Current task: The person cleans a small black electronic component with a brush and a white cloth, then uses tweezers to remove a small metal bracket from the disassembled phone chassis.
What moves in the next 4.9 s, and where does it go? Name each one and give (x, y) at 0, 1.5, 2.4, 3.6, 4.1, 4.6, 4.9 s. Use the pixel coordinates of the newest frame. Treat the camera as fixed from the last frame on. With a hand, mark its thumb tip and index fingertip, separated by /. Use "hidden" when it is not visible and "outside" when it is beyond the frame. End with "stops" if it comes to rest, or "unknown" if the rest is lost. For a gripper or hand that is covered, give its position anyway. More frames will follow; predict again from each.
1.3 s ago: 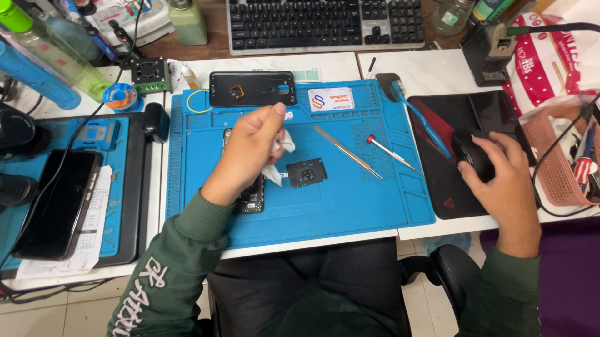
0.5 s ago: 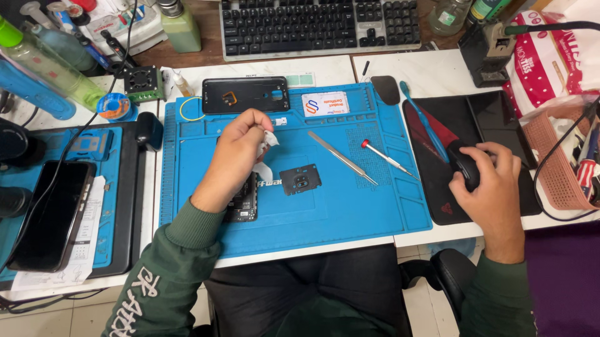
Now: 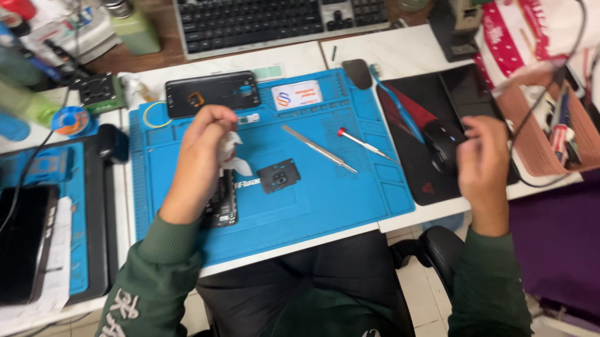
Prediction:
crumpled white cloth: (231, 153) (231, 149) (232, 148) (301, 188) (555, 111) hidden hidden
blue toothbrush: (397, 104) (325, 120) (308, 132) (398, 108) stops
red-capped screwdriver: (363, 143) (337, 128) (320, 132) (383, 106) stops
long metal tweezers: (320, 149) (320, 149) (312, 126) (388, 112) stops
black camera cover plate: (278, 176) (278, 176) (278, 176) (278, 176) (278, 176) (283, 183) (286, 165)
left hand: (225, 123)/(234, 120) (226, 123)/(234, 122) (227, 123)/(236, 123) (309, 180)/(297, 148) (261, 161)/(258, 139) (269, 200)/(270, 173) (279, 170)/(276, 155)
right hand: (461, 146)/(465, 127) (336, 137)/(335, 124) (325, 149)/(329, 133) (303, 197)/(295, 167) (545, 108)/(543, 102) (442, 139)/(454, 104) (284, 189)/(282, 149)

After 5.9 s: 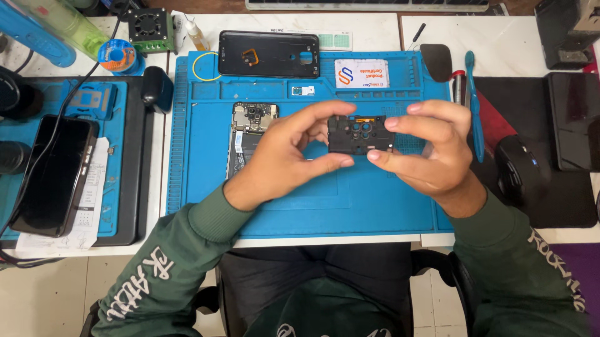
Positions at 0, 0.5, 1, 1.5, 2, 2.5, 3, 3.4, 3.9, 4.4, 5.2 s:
black camera cover plate: (361, 135) (363, 137) (379, 106) (362, 124) (353, 138) (299, 59) (290, 62) stops
open phone chassis: (249, 145) (249, 145) (249, 145) (249, 145) (249, 145) (249, 145) (249, 145) (252, 148) (274, 159) (308, 165) (344, 158)
left hand: (348, 167)/(353, 109) (353, 169)/(355, 109) (328, 118)/(326, 90) (345, 145)/(349, 114) (327, 139)/(328, 129) (200, 73)/(214, 61) (211, 80)/(217, 68) (240, 104)/(242, 97) (265, 115)/(253, 110) (292, 121)/(299, 107) (326, 150)/(337, 109)
right hand: (368, 152)/(370, 156) (370, 151)/(374, 155) (395, 118)/(387, 112) (364, 141)/(368, 101) (350, 168)/(353, 110) (302, 91)/(302, 55) (291, 103)/(288, 69) (260, 216)/(252, 190) (301, 208)/(293, 170) (326, 222)/(313, 170) (382, 117)/(360, 120)

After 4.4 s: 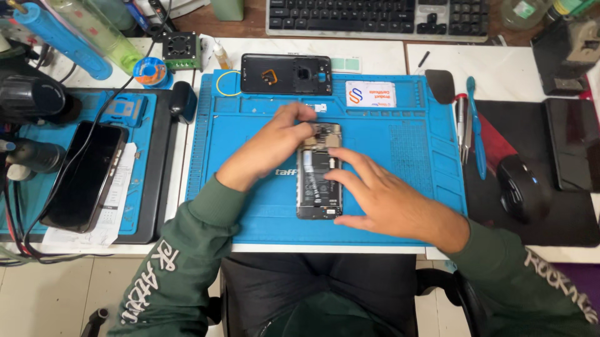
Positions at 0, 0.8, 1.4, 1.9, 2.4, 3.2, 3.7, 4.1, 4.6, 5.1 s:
open phone chassis: (320, 171) (354, 166) (367, 160) (367, 162) (371, 164) (368, 160) (372, 163) (363, 161) stops
left hand: (307, 128)/(313, 116) (339, 154)/(349, 116) (347, 170)/(358, 111) (350, 172)/(356, 110) (357, 176)/(356, 113) (355, 171)/(352, 110) (361, 175)/(363, 110) (348, 152)/(356, 114) (350, 151)/(353, 118) (353, 153)/(356, 115)
right hand: (337, 224)/(327, 172) (391, 125)/(371, 128) (369, 149)/(372, 140) (372, 150)/(372, 138) (373, 152)/(381, 142) (368, 155)/(369, 138) (372, 153)/(377, 142) (383, 144)/(389, 127) (384, 150)/(385, 133) (383, 147)/(388, 135)

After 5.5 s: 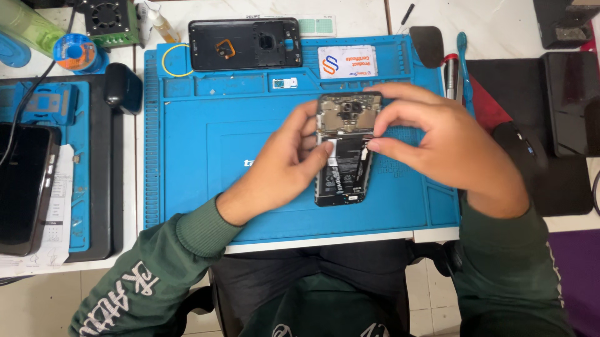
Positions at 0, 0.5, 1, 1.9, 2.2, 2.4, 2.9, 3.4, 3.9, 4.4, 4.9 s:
long metal tweezers: (459, 86) (456, 105) (461, 82) (463, 93) (459, 104) (456, 104) (454, 100) (408, 90) (406, 97) (396, 109) (402, 96)
open phone chassis: (346, 149) (329, 151) (328, 153) (328, 153) (331, 152) (328, 151) (328, 153) (331, 144) (331, 145) (331, 141) (335, 137)
left hand: (330, 147)/(333, 103) (327, 143)/(311, 90) (328, 145)/(316, 90) (322, 139)/(320, 92) (325, 141)/(321, 92) (325, 141)/(319, 92) (324, 143)/(315, 95) (326, 143)/(309, 104) (328, 145)/(308, 107) (332, 148)/(313, 113) (331, 142)/(313, 105)
right hand: (378, 141)/(386, 131) (456, 102)/(471, 103) (465, 107)/(473, 109) (410, 99)/(436, 86) (408, 108)/(432, 95) (404, 111)/(425, 99) (412, 107)/(429, 97) (370, 131)/(369, 113) (368, 130)/(362, 108) (366, 136)/(359, 104) (360, 115)/(370, 110)

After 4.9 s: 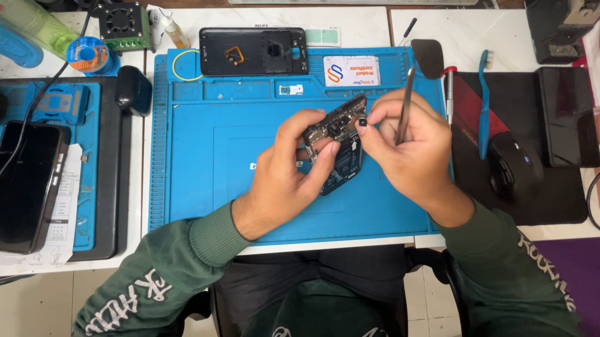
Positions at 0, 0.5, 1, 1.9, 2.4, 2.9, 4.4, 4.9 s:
long metal tweezers: (405, 108) (396, 113) (383, 119) (367, 184) (379, 183) (393, 185) (471, 69) (461, 87)
open phone chassis: (338, 146) (336, 146) (335, 145) (328, 174) (323, 170) (324, 168) (334, 169) (336, 166)
tiny metal phone component: (362, 123) (368, 120) (370, 126) (351, 142) (346, 150) (350, 153) (267, 71) (267, 71)
left hand: (334, 150)/(318, 114) (331, 147)/(314, 110) (329, 142)/(312, 105) (351, 170)/(349, 155) (342, 160)/(342, 150) (342, 165)/(342, 154) (334, 161)/(323, 105) (328, 162)/(331, 107)
right hand: (363, 125)/(373, 121) (359, 119)/(367, 113) (358, 121)/(366, 119) (350, 148)/(355, 143) (351, 153)/(357, 144) (356, 154)/(363, 145) (473, 58)/(419, 67) (413, 109)/(423, 95)

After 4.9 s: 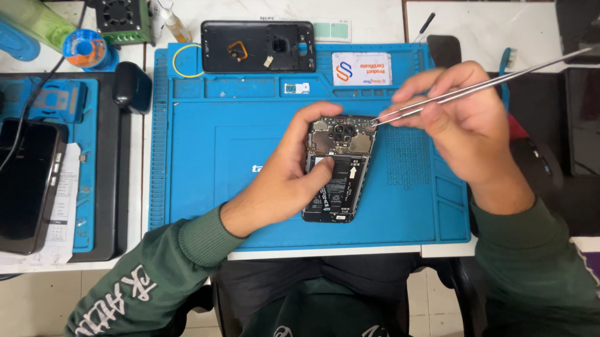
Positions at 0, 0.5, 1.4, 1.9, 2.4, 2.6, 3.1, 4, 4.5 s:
long metal tweezers: (483, 86) (470, 100) (465, 113) (463, 106) (464, 89) (438, 168) (399, 170) (419, 163) (473, 99)
left hand: (331, 163)/(335, 104) (332, 145)/(339, 113) (332, 144)/(339, 114) (330, 144)/(337, 112) (332, 144)/(339, 112) (330, 143)/(337, 110) (332, 143)/(339, 110) (332, 142)/(338, 110) (340, 165)/(339, 108)
right hand: (427, 109)/(438, 93) (419, 121)/(438, 104) (408, 127)/(428, 113) (403, 120)/(426, 112) (433, 105)/(435, 94) (402, 130)/(390, 117) (377, 141)/(371, 133) (385, 148)/(383, 126) (434, 107)/(455, 97)

